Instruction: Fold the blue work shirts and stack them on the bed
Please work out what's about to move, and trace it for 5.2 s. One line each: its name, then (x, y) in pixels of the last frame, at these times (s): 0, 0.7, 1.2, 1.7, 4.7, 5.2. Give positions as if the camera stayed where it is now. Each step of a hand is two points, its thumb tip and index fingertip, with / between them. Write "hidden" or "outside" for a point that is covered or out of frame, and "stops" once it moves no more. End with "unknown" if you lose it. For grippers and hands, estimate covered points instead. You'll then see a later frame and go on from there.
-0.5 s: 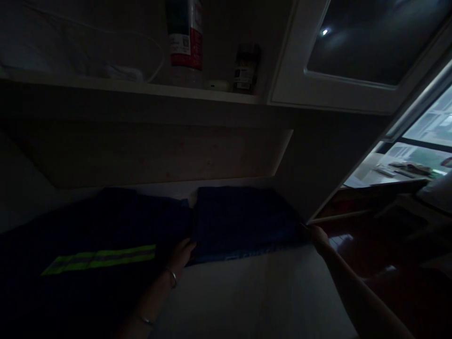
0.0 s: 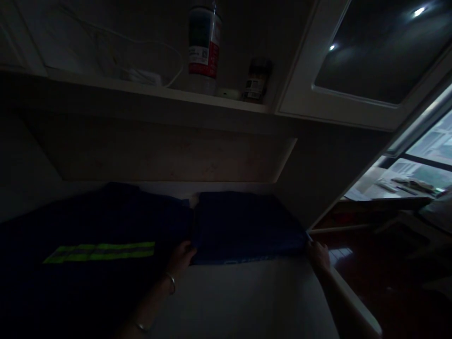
folded dark blue work garment: (247, 227) (285, 239) stops
blue work shirt with reflective stripe: (99, 271) (99, 271) (99, 271) (60, 334) (183, 284) (177, 288)
left hand: (196, 247)/(195, 244) (226, 253)/(225, 239) (126, 337)/(134, 314) outside (104, 245)/(108, 240) (81, 249)/(77, 239)
right hand: (307, 240)/(306, 245) (278, 240)/(272, 230) (279, 251)/(279, 232) (157, 280)/(159, 276) (252, 225)/(252, 234) (258, 225)/(264, 223)

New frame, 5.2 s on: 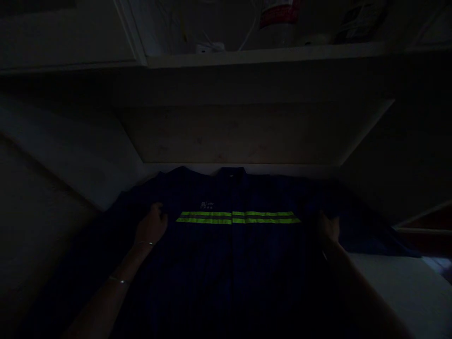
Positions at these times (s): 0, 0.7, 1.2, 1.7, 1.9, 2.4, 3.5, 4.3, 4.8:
blue work shirt with reflective stripe: (237, 254) (235, 242) (235, 241) (235, 246) (235, 246) (235, 246) (235, 246) (230, 252) (234, 249)
left hand: (166, 213)/(162, 206) (186, 211)/(186, 204) (185, 211)/(185, 202) (184, 214)/(186, 206) (185, 211)/(183, 202) (188, 209)/(179, 201) (185, 209)/(181, 201) (136, 227)/(136, 227) (186, 203)/(187, 199)
right hand: (321, 211)/(328, 210) (269, 193)/(268, 184) (308, 188)/(315, 189) unknown

